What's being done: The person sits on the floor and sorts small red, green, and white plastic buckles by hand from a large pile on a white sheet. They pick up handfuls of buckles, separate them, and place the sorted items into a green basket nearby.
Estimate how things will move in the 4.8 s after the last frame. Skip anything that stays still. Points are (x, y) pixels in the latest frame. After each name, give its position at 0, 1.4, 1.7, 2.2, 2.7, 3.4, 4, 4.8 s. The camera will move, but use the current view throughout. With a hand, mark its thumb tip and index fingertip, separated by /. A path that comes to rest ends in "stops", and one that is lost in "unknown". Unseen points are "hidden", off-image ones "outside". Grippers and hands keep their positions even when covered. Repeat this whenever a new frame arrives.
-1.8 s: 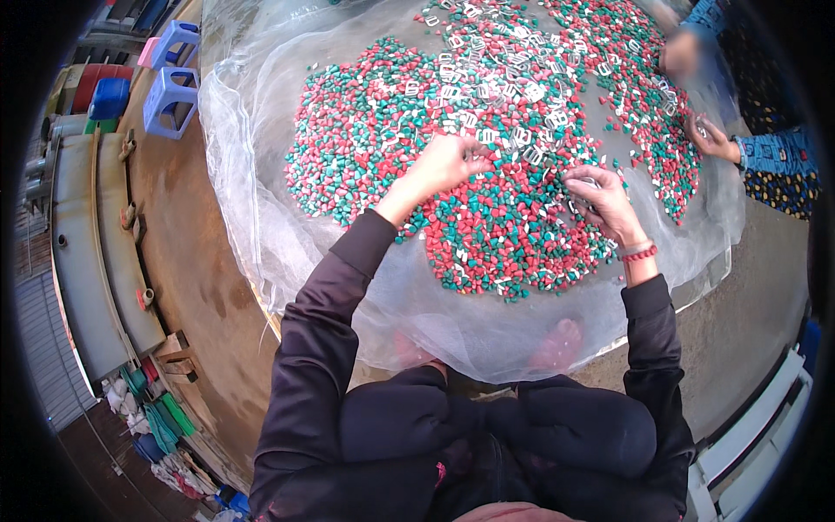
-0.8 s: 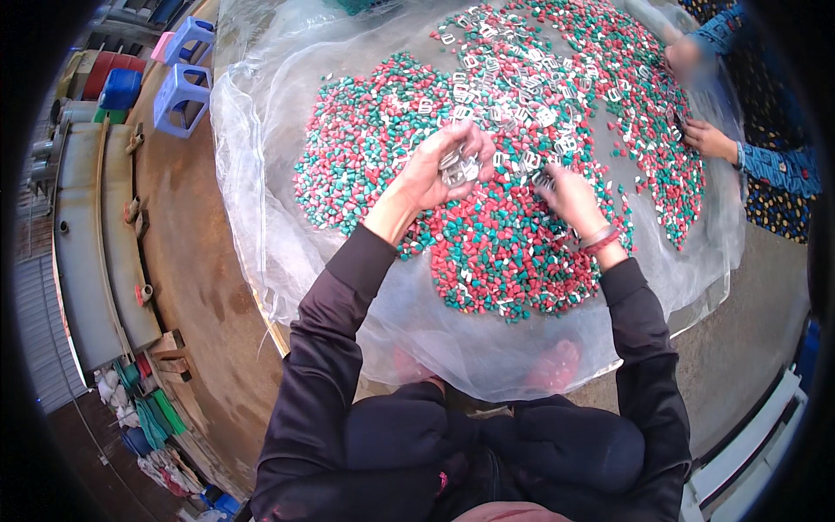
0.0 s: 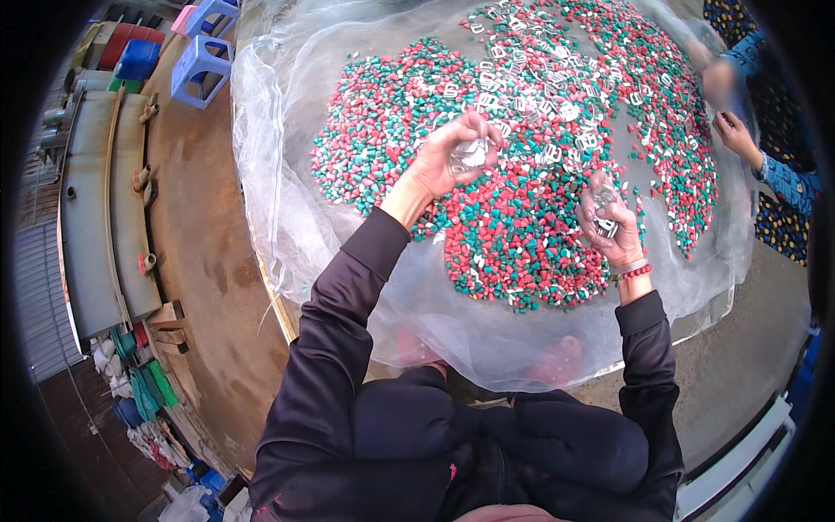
handful of silver buckles: (468, 154) (485, 163) (499, 169) (508, 170) (510, 219) (491, 71) hidden hidden
handful of silver buckles: (605, 214) (617, 225) (581, 207) (618, 212) (510, 219) (491, 71) hidden hidden
left hand: (476, 128)/(488, 130) (503, 164)/(498, 170) (524, 156)/(539, 148) (533, 151)/(534, 157) (501, 178)/(530, 182) (466, 49)/(493, 37) (486, 129)/(502, 76) (546, 169)/(555, 150)
right hand: (602, 203)/(595, 191) (618, 203)/(612, 204) (568, 207)/(568, 192) (642, 181)/(620, 199) (505, 210)/(499, 175) (592, 171)/(595, 136) (538, 135)/(539, 78) (586, 197)/(586, 169)

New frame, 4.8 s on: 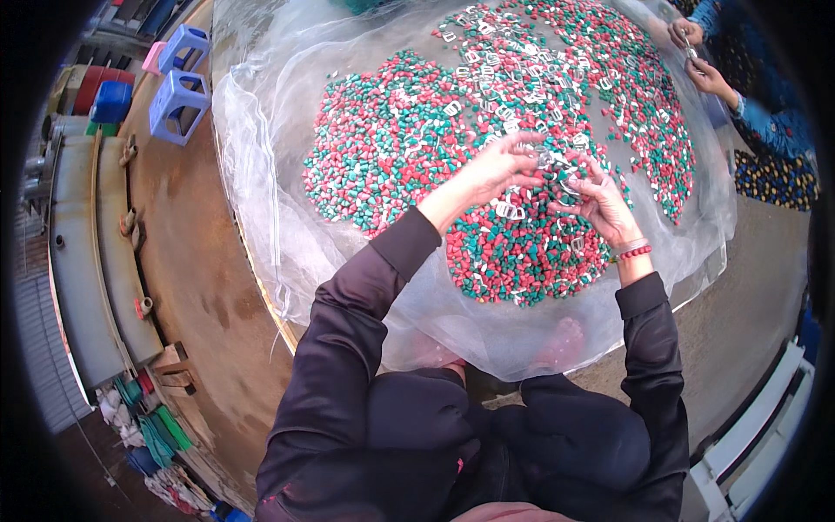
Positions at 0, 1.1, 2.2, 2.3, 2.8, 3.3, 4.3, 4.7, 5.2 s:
handful of silver buckles: (569, 185) (553, 223) (485, 159) (492, 182) (538, 187) (529, 183) (537, 185) (541, 188) (548, 193)
left hand: (534, 160)/(539, 142) (512, 183)/(516, 187) (441, 170)/(442, 164) (447, 174)/(440, 161) (470, 168)/(468, 154) (496, 177)/(488, 166) (516, 172)/(508, 161) (517, 194)/(513, 186) (520, 196)/(517, 189)
right hand: (574, 181)/(570, 155) (553, 222)/(553, 207) (487, 167)/(489, 160) (495, 185)/(497, 179) (537, 175)/(518, 167) (526, 176)/(528, 181) (529, 168)/(525, 167) (528, 188)/(533, 187) (530, 189)/(534, 190)

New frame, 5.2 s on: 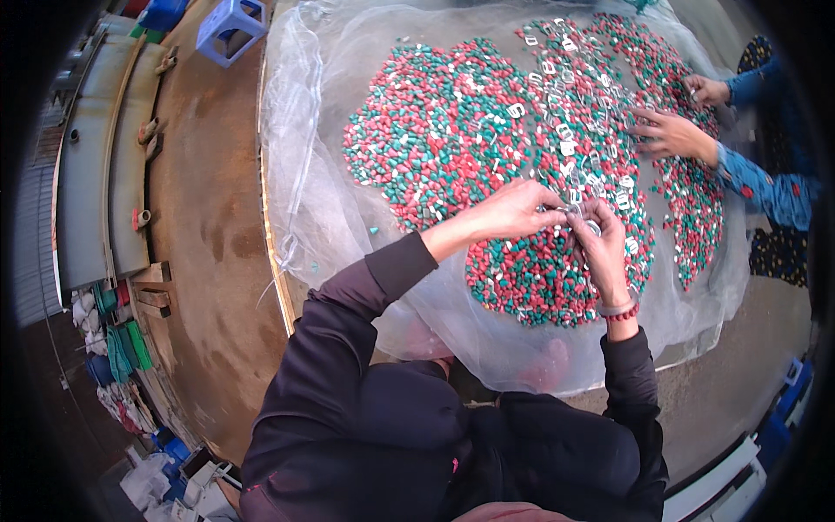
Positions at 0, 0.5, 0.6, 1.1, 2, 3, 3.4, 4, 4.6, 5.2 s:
handful of silver buckles: (587, 224) (587, 228) (592, 225) (592, 224) (588, 235) (581, 212) (585, 223) (584, 233) (630, 245) (604, 235)
handful of silver buckles: hidden hidden hidden hidden hidden (523, 162) (515, 188) (537, 219) (527, 193) (481, 158)
left hand: (561, 219)/(558, 211) (561, 238)/(560, 204) (564, 238)/(566, 204) (565, 226)/(562, 228) (475, 123)/(475, 108) (518, 154)/(508, 161) (545, 180)/(552, 179) (559, 207)/(563, 199) (558, 175)/(556, 187) (496, 133)/(505, 143)
right hand: (572, 215)/(575, 217) (578, 220)/(578, 221) (583, 215)/(581, 217) (582, 220)/(585, 213) (601, 208)/(578, 211) (580, 207)/(574, 197) (582, 211)/(584, 203) (582, 210)/(575, 200) (632, 211)/(621, 227) (601, 209)/(598, 216)

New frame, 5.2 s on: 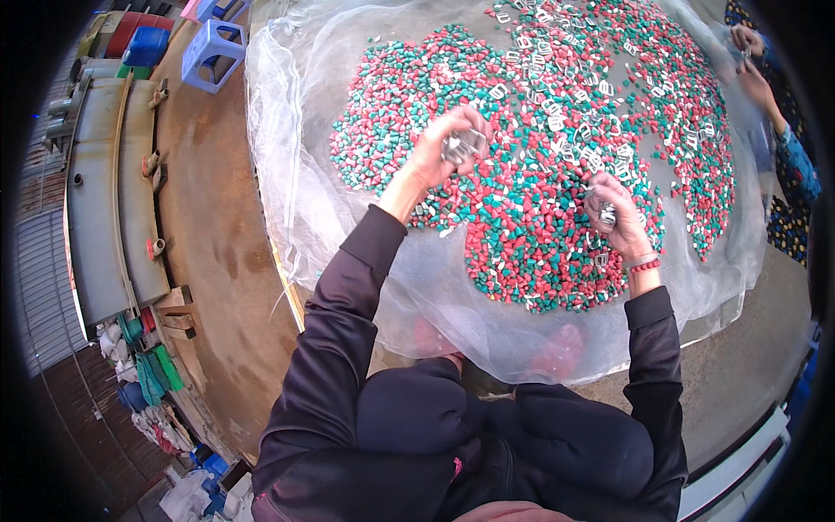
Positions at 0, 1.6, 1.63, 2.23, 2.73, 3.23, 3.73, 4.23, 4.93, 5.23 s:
handful of silver buckles: (605, 211) (551, 200) (549, 201) (599, 196) (615, 204) (532, 149) (565, 182) (534, 194) (553, 199) (550, 191)
handful of silver buckles: (461, 147) (422, 140) (419, 136) hidden hidden hidden hidden (470, 131) (454, 129) (442, 128)
left hand: (472, 119)/(483, 128) (446, 123)/(448, 126) (441, 116)/(442, 120) (501, 234)/(520, 217) (479, 125)/(473, 120) (479, 156)/(472, 135) (449, 102)/(460, 87) (487, 158)/(476, 146) (454, 127)/(453, 128) (461, 140)/(459, 132)
right hand: (598, 183)/(596, 191) (550, 200)/(546, 189) (548, 204)/(545, 193) (593, 175)/(596, 176) (632, 184)/(606, 176) (527, 154)/(530, 148) (550, 179)/(547, 156) (519, 194)/(522, 194) (542, 192)/(538, 182) (539, 189)/(544, 184)

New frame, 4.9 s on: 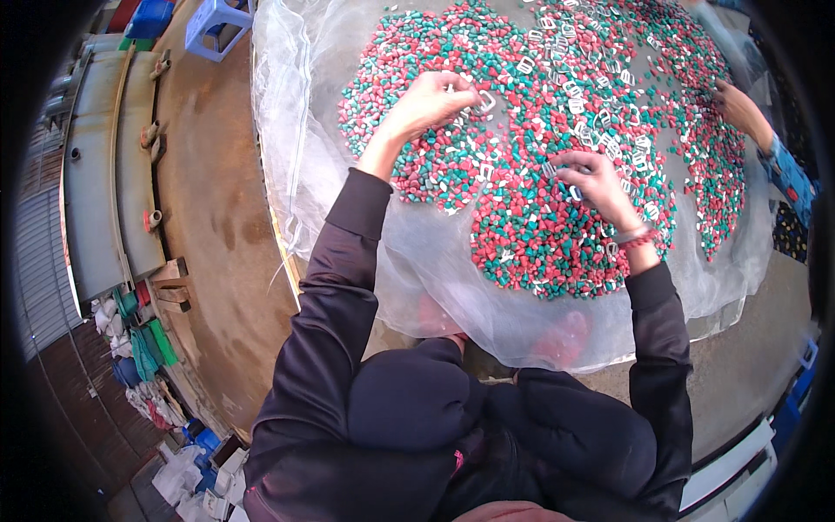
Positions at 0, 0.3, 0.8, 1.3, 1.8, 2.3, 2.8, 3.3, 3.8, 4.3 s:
handful of silver buckles: (569, 183) (566, 174) (647, 209) (603, 230) (598, 209) (628, 201) (545, 191) outside hidden hidden
handful of silver buckles: (472, 102) (463, 98) (484, 153) (487, 99) (250, 83) (508, 143) (545, 191) outside hidden hidden
left hand: (474, 99)/(471, 100) (482, 112)/(480, 104) (510, 158)/(514, 147) (490, 107)/(486, 108) (198, 65)/(211, 55) (490, 82)/(540, 107) (540, 158)/(567, 166) outside (514, 78)/(534, 57) (521, 137)/(543, 125)
right hand: (559, 174)/(554, 164) (556, 171)/(560, 167) (664, 190)/(644, 167) (594, 233)/(603, 222) (589, 175)/(590, 189) (625, 183)/(623, 183) (548, 208)/(549, 168) (626, 188)/(635, 154) (595, 162)/(599, 94) (593, 154)/(585, 139)

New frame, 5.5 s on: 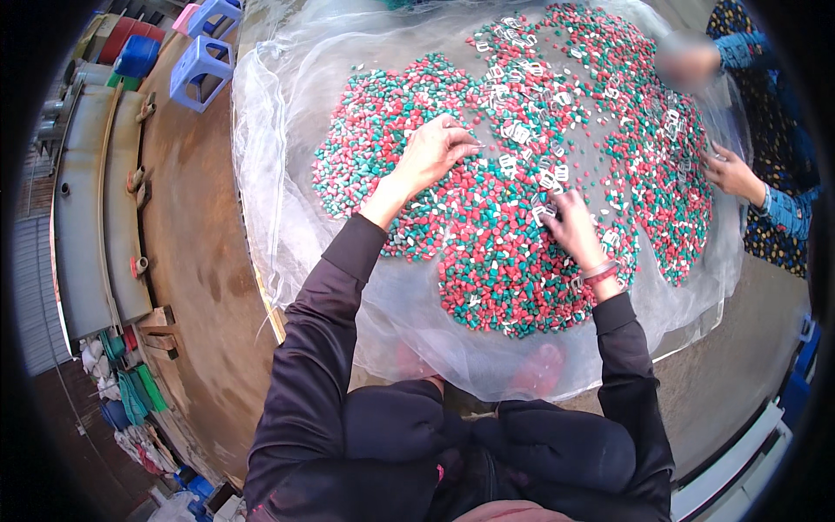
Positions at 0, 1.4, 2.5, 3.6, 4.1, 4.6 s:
handful of silver buckles: (548, 211) (603, 231) (587, 217) (544, 222) (627, 256) (549, 230)
handful of silver buckles: (459, 141) (524, 153) (529, 258) hidden (521, 224) (524, 216)
left hand: (473, 150)/(474, 141) (528, 140)/(533, 151) (553, 257)/(552, 263) (489, 184)/(482, 173) (541, 222)/(547, 223) (532, 218)/(521, 217)
right hand: (546, 212)/(550, 195) (613, 202)/(599, 199) (584, 195)/(582, 193) (544, 213)/(542, 224) (650, 241)/(627, 235) (541, 232)/(549, 231)

